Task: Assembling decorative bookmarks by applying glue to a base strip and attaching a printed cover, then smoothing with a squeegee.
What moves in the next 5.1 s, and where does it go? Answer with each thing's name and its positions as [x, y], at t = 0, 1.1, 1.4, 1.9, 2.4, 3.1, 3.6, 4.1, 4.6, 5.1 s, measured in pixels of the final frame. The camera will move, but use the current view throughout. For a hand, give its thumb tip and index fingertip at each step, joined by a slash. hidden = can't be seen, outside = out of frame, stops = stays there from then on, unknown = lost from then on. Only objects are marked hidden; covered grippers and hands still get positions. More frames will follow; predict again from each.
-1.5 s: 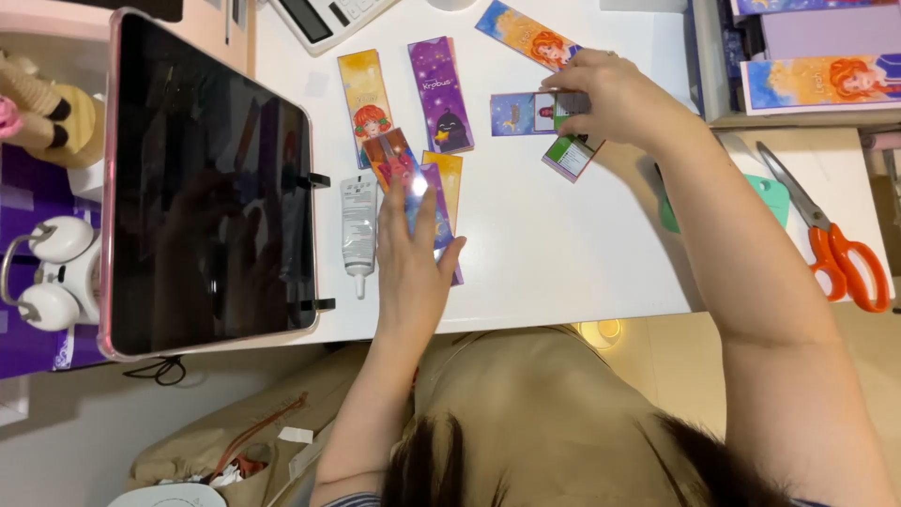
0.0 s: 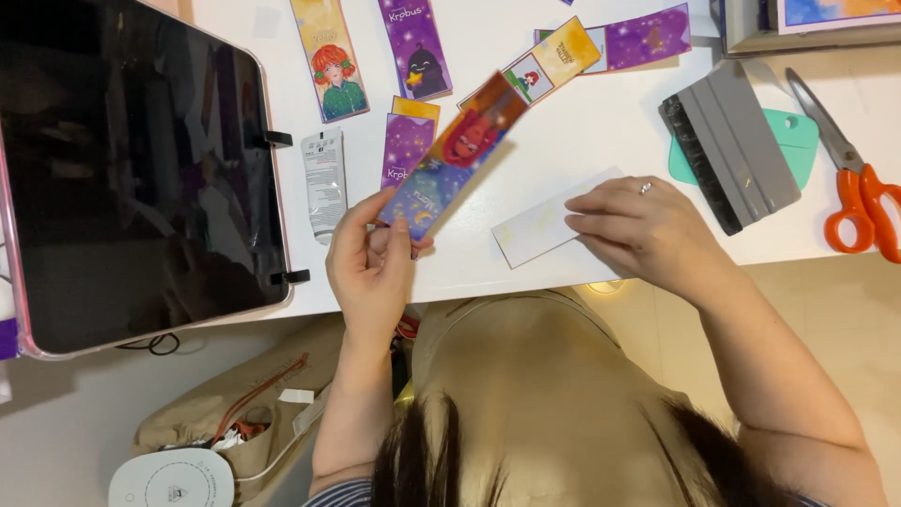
blue Maru portrait bookmark cover: [453, 155] [431, 152] stops
white-backed bookmark base strip: [560, 220] [555, 222] [536, 238] stops
white glue tube: [325, 183] [327, 187] [497, 211] [636, 223] [692, 191] [586, 181] [559, 186] [561, 189] [578, 185] [600, 181]
small white glue cap with pin: hidden hidden hidden [544, 251] [466, 192] [461, 186] stops
left hand: [398, 225]/[391, 194] [343, 226]/[306, 195] [472, 268]/[441, 217] [547, 261]/[544, 244] [462, 196]/[459, 192] [524, 276]/[524, 245] [533, 282]/[521, 241] [533, 281]/[521, 242] [537, 282]/[529, 241] [541, 283]/[532, 242]
right hand: [575, 229]/[572, 228] [586, 233]/[574, 217] [558, 297]/[547, 219] [607, 226]/[575, 220] [695, 179]/[649, 174] [590, 152]/[531, 177] [538, 170]/[507, 188] [538, 171]/[509, 190] [562, 165]/[528, 183] [587, 159]/[549, 176]

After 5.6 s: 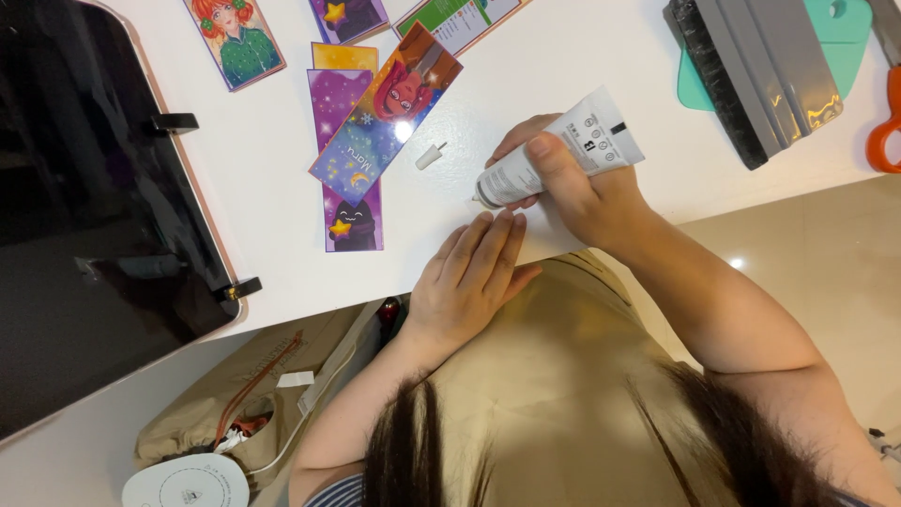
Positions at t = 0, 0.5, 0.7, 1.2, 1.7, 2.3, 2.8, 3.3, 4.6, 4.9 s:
white glue tube: [558, 151] [574, 145] [581, 139] [619, 125] [649, 108] [688, 91] [725, 77] [746, 72] [766, 97] [773, 111]
right hand: [534, 132]/[497, 147] [548, 130]/[507, 143] [558, 123]/[518, 142] [600, 100]/[554, 140] [629, 82]/[581, 124] [686, 53]/[620, 102] [735, 33]/[660, 79] [760, 24]/[685, 66] [779, 59]/[702, 99] [785, 78]/[708, 111]

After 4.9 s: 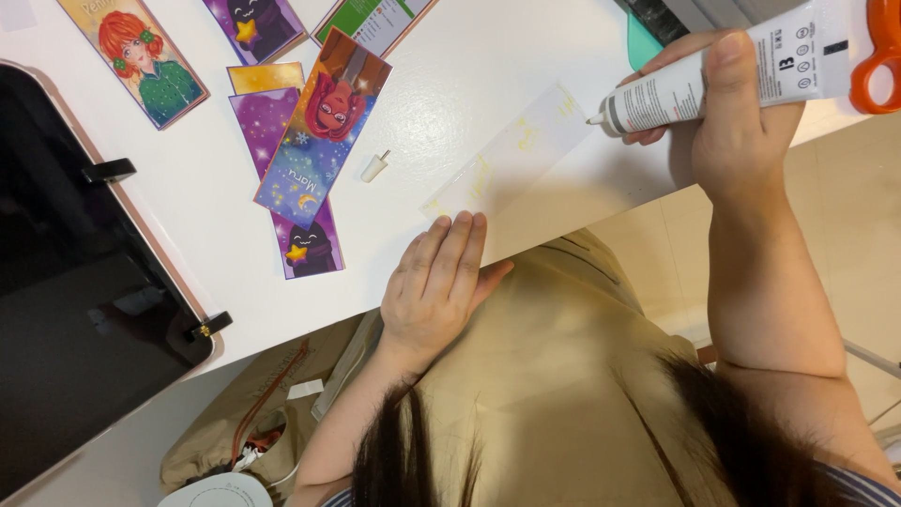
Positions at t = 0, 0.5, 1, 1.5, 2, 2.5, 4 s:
white glue tube: [721, 77] [717, 88] [537, 205] [530, 209] [577, 177] [535, 204] [686, 95]
left hand: [513, 260]/[477, 221] [488, 279]/[468, 236] [388, 261]/[431, 235] [400, 258]/[438, 229] stops
right hand: [725, 42]/[655, 84] [736, 51]/[637, 94] [508, 192]/[472, 213] [495, 192]/[465, 203] [546, 156]/[505, 175] [498, 186]/[468, 198] [672, 63]/[615, 113]

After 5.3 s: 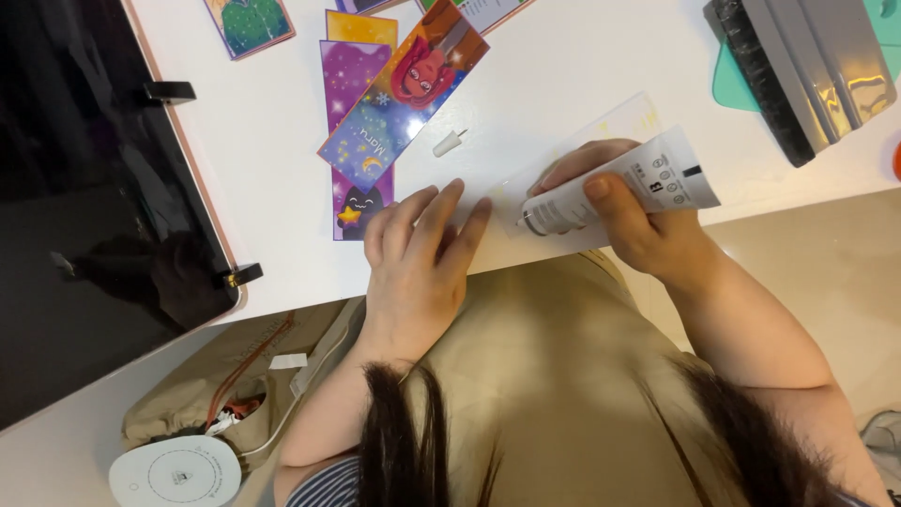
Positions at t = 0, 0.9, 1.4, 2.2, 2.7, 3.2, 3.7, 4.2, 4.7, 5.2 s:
white glue tube: [617, 187] [577, 178] [566, 157] [687, 121] [713, 132] [707, 135] [704, 134] [675, 168] [730, 1] outside
small white glue cap with pin: [448, 144] [448, 144] [448, 144] [453, 149] [525, 186] [537, 187] [534, 185] [542, 189] [580, 59] [593, 47]
left hand: [438, 227]/[482, 205] [438, 228]/[477, 207] [440, 228]/[475, 206] [451, 167]/[444, 148] [524, 199]/[526, 183] [537, 199]/[542, 185] [535, 199]/[541, 185] [547, 204]/[550, 196] [412, 183]/[362, 131] [399, 185]/[355, 132]
right hand: [588, 175]/[544, 190] [555, 161]/[519, 179] [543, 143]/[509, 161] [742, 77]/[645, 94] [677, 144]/[661, 116] [665, 149]/[655, 118] [666, 150]/[654, 120] [609, 194]/[615, 155] outside [720, 5]/outside

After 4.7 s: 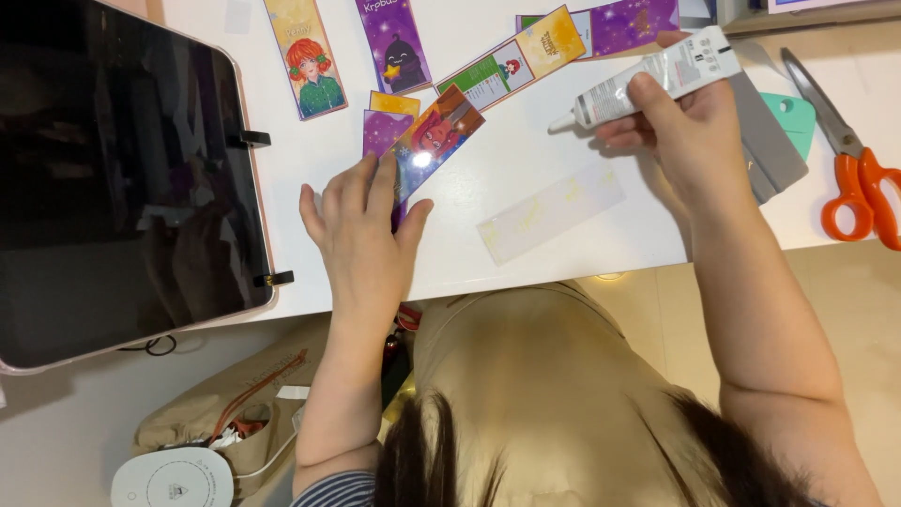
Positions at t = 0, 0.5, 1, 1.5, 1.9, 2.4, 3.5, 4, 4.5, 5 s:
blue Maru portrait bookmark cover: [420, 149] [425, 151] [512, 191] [709, 144] [722, 172] [718, 185] [617, 289] [607, 286] [620, 284] [872, 219]
white-backed bookmark base strip: [550, 213] [550, 213] [550, 213] [581, 204] [596, 201] [611, 219] [610, 236] [616, 241] [604, 249] [890, 271]
white glue tube: [652, 80] [625, 56] stops
left hand: [424, 202]/[390, 159] [414, 205]/[385, 161] [494, 223]/[476, 182] [553, 261]/[532, 177] [561, 259]/[544, 163] [551, 273]/[561, 171] [540, 278]/[576, 187] [548, 283]/[581, 185] [563, 311]/[553, 190] [477, 220]/[466, 190]
right hand: [639, 79]/[652, 42] [652, 85]/[743, 9] [551, 188]/[541, 134] [690, 183]/[737, 118] [702, 207]/[749, 147] [696, 226]/[738, 160] [634, 286]/[637, 252] [630, 274]/[638, 255] [643, 276]/[653, 263] [765, 309]/[763, 229]

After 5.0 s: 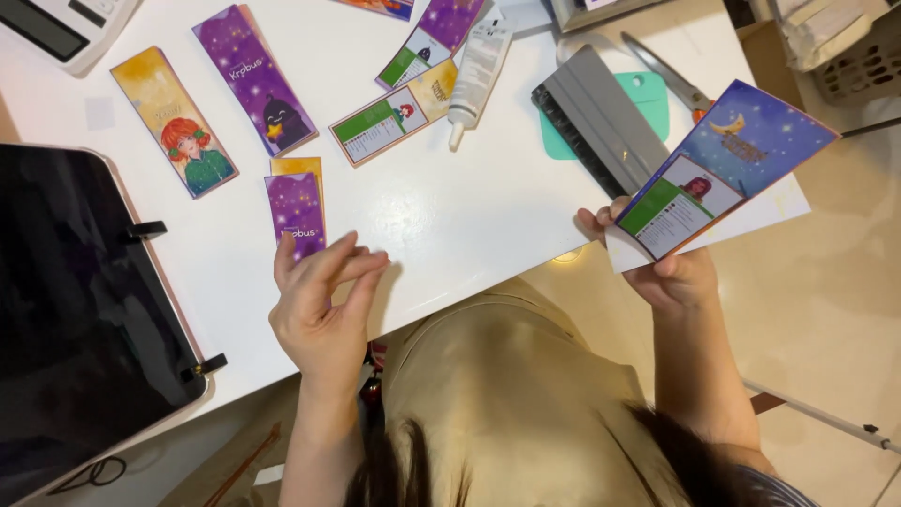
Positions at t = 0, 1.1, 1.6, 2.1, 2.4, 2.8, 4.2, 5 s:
blue Maru portrait bookmark cover: [718, 172] [620, 186] [603, 199] [560, 213] [511, 209] [514, 267] [533, 223] [513, 238]
white-backed bookmark base strip: [732, 218] [668, 221] [653, 225] [613, 220] [578, 229] [447, 264] [420, 268] [430, 270]
left hand: [381, 262]/[358, 238] [396, 250]/[375, 236] [394, 237]/[391, 225] [447, 251]/[412, 228] [430, 242]/[416, 199] [500, 297]/[466, 226] [465, 276]/[447, 224] [466, 275]/[451, 227]
right hand: [660, 272]/[639, 202] [603, 264]/[607, 164] [590, 269]/[592, 170] [549, 281]/[575, 195] [538, 284]/[557, 202] [494, 291]/[512, 229] [498, 274]/[500, 211] [476, 280]/[479, 217]

